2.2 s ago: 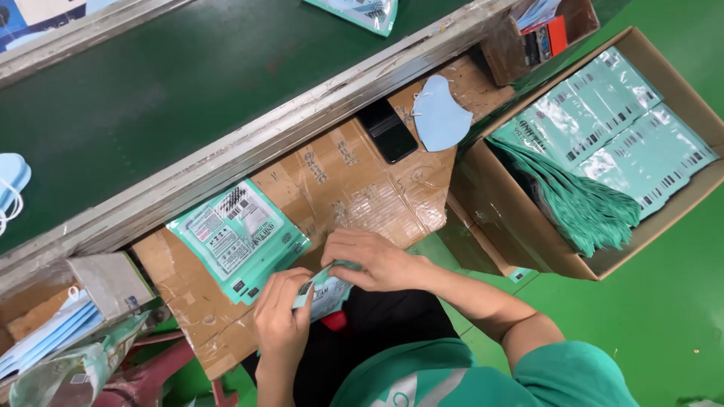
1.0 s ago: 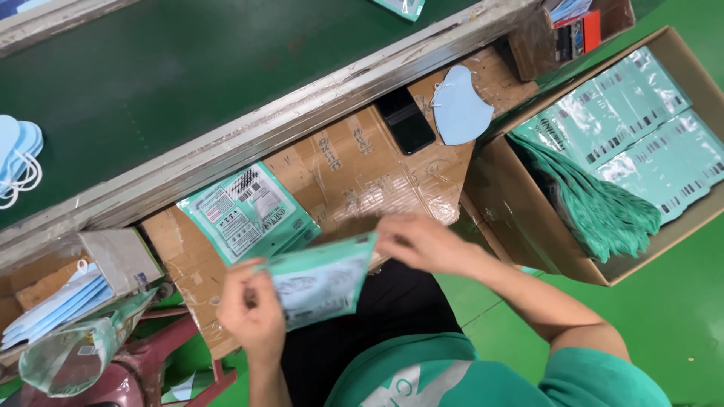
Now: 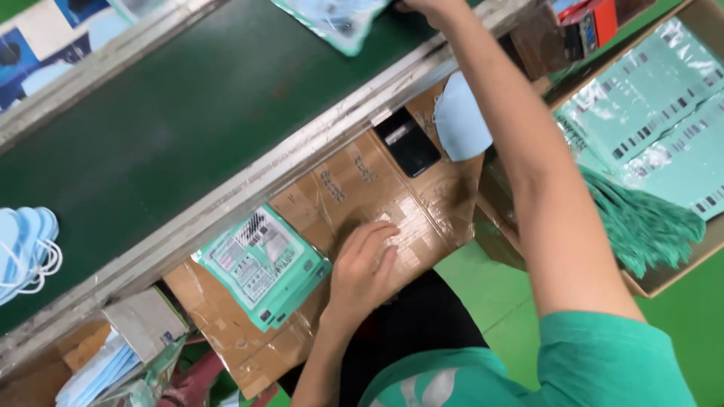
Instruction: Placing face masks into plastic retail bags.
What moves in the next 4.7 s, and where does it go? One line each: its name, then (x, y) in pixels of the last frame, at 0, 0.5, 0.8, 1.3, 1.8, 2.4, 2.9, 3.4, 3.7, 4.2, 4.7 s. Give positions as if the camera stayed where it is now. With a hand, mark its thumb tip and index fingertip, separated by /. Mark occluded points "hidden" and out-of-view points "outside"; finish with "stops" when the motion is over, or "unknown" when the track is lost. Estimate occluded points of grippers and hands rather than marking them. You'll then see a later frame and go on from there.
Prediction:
green plastic retail bag: (260, 262) (260, 262) (260, 262) (237, 263) (239, 271) (239, 271) (239, 271) (239, 271) (242, 268) (230, 275) (235, 265)
stack of blue face masks: (25, 251) (25, 251) hidden hidden hidden (373, 278) (353, 256) (353, 221) (321, 249) (312, 273) (315, 280)
pile of empty green bags: (264, 269) (264, 269) (264, 269) (252, 255) stops
left hand: (391, 248)/(390, 232) (332, 279)/(330, 269) (317, 280)/(306, 262) (237, 291)/(174, 299) (173, 189)/(152, 179) (374, 295)/(313, 262) (376, 259)/(318, 224) (295, 282)/(290, 279) (272, 295)/(271, 282) (268, 295)/(261, 293) (295, 320)/(283, 329)

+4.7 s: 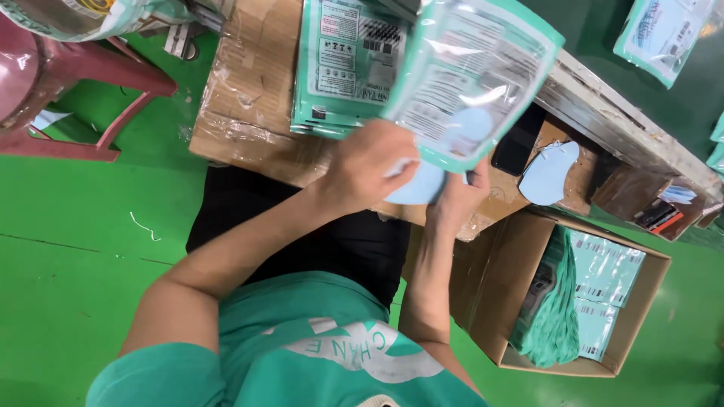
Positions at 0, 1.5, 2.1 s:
green plastic retail bag: (473, 81) (438, 181) (439, 205)
stack of blue face masks: (436, 164) (436, 186) (437, 211)
left hand: (424, 172)/(420, 168) (413, 163)/(414, 152) (433, 174)/(436, 168)
right hand: (451, 150)/(460, 139) (481, 185)/(488, 175) (468, 190)/(468, 189)

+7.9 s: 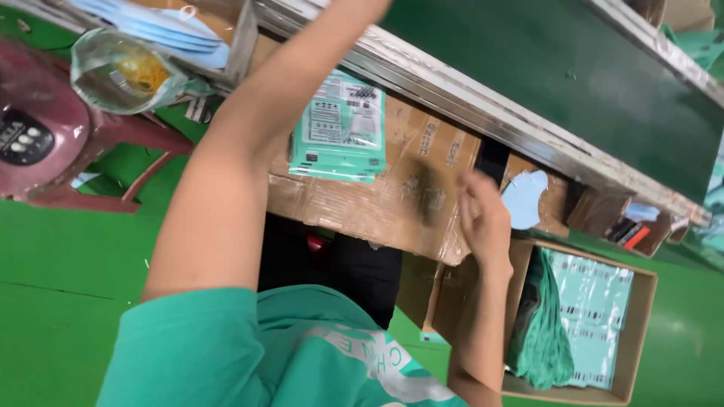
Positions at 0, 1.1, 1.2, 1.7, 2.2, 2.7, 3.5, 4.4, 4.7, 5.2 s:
green plastic retail bag: (342, 122) (342, 122) (342, 122) (342, 122) (346, 126) (359, 126) (394, 142) (405, 206) (424, 215) (396, 218)
stack of blue face masks: hidden (494, 197) (483, 199) (449, 214) (459, 200) (391, 188) (418, 191) (404, 212) (416, 222) (395, 224)
left hand: (441, 24)/(443, 7) (477, 194)/(490, 168) (456, 208)/(462, 145) (427, 223)/(443, 168) (371, 171)/(379, 161) (370, 162)/(371, 155) (397, 197)/(398, 184) (421, 210)/(421, 198) (396, 200)/(392, 188) (388, 197)/(385, 192)
right hand: (463, 194)/(464, 178) (469, 202)/(493, 190) (470, 207)/(506, 191) (428, 215)/(476, 190) (473, 208)/(478, 192) (407, 181)/(412, 166) (431, 186)/(449, 171) (444, 217)/(456, 206) (474, 212)/(474, 204) (434, 221)/(440, 225)

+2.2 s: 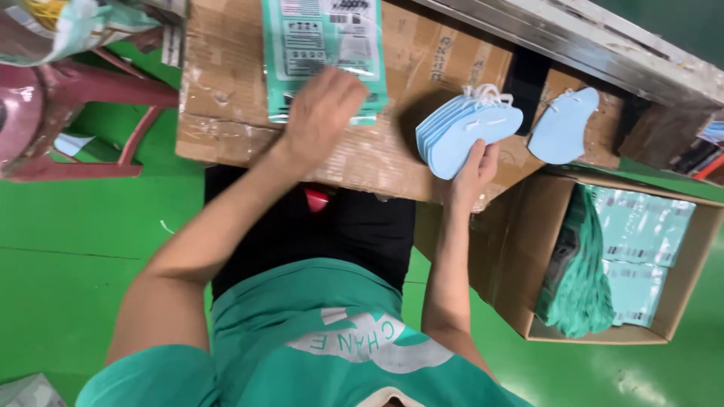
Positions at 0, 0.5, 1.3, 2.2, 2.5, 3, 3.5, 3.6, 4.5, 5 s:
green plastic retail bag: (324, 47) (338, 45) (383, 64) (396, 141) (420, 151) (387, 156) (390, 165) (379, 162) (426, 197) hidden
stack of blue face masks: (464, 132) (383, 123) (415, 124) (396, 148) (411, 160) (386, 163) (402, 176) (405, 179) (428, 198) hidden
left hand: (358, 103)/(366, 90) (354, 90)/(354, 82) (390, 132)/(391, 117) (413, 143)/(412, 127) (383, 133)/(377, 118) (374, 130)/(370, 124) (390, 161)/(391, 149) (396, 166)/(400, 155) (415, 148)/(422, 127) (330, 114)/(332, 88)
right hand: (480, 140)/(485, 122) (401, 112)/(407, 94) (429, 116)/(450, 97) (445, 151)/(458, 137) (480, 144)/(480, 135) (434, 157)/(440, 161) (412, 169)/(419, 166) (413, 173)/(416, 165) (467, 198)/(470, 180) (531, 122)/(525, 113)

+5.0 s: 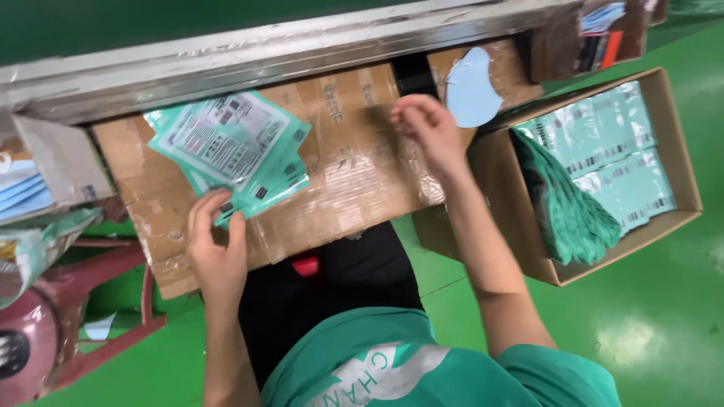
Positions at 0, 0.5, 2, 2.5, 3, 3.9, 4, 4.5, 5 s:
green plastic retail bag: (226, 138) (231, 135) (199, 180) stops
stack of blue face masks: hidden hidden outside outside (397, 149) (355, 167) (348, 160) (324, 161) (326, 180)
pile of empty green bags: (235, 155) (239, 149) (202, 187) stops
left hand: (237, 215)/(225, 195) (201, 210)/(162, 195) (155, 219)/(127, 198) outside (358, 189)/(327, 133) (357, 181)/(335, 142) (356, 181)/(338, 150) (344, 197)/(320, 166) (335, 188)/(325, 187)
right hand: (407, 110)/(399, 106) (306, 133)/(303, 102) (336, 155)/(322, 140) (332, 158)/(318, 148) (381, 155)/(394, 125) (349, 191)/(381, 124) (341, 185)/(374, 126) (363, 154)/(363, 164) (353, 179)/(357, 183)

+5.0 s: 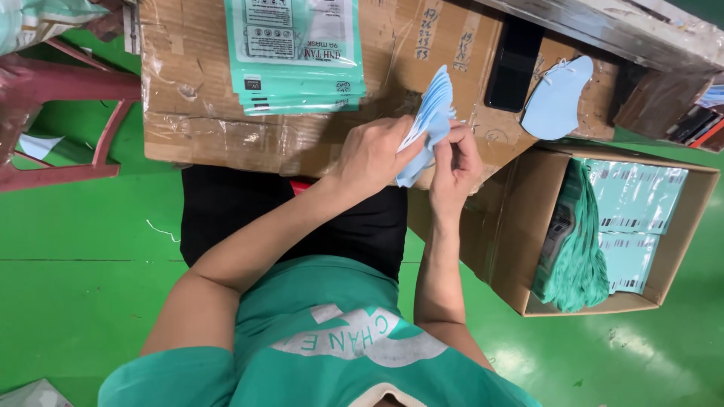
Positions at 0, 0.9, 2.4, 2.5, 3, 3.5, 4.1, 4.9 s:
green plastic retail bag: (294, 40) (294, 40) (294, 40) (294, 40) (303, 39) (308, 25) (412, 47) (401, 71)
stack of blue face masks: (428, 124) (424, 121) (455, 139) (456, 138) (482, 125) (369, 108) (405, 135) (414, 72)
left hand: (420, 138)/(408, 131) (363, 100)/(362, 125) (427, 149)/(441, 79) (419, 147)/(432, 76) (338, 90)/(347, 79) (342, 79)/(337, 75) (346, 105)/(300, 47) (418, 184)/(412, 188)
right hand: (437, 139)/(437, 145) (517, 151)/(504, 126) (429, 146)/(491, 113) (425, 153)/(487, 114) (495, 136)/(504, 120) (391, 95)/(405, 67) (441, 111)/(447, 106) (440, 129)/(434, 125)

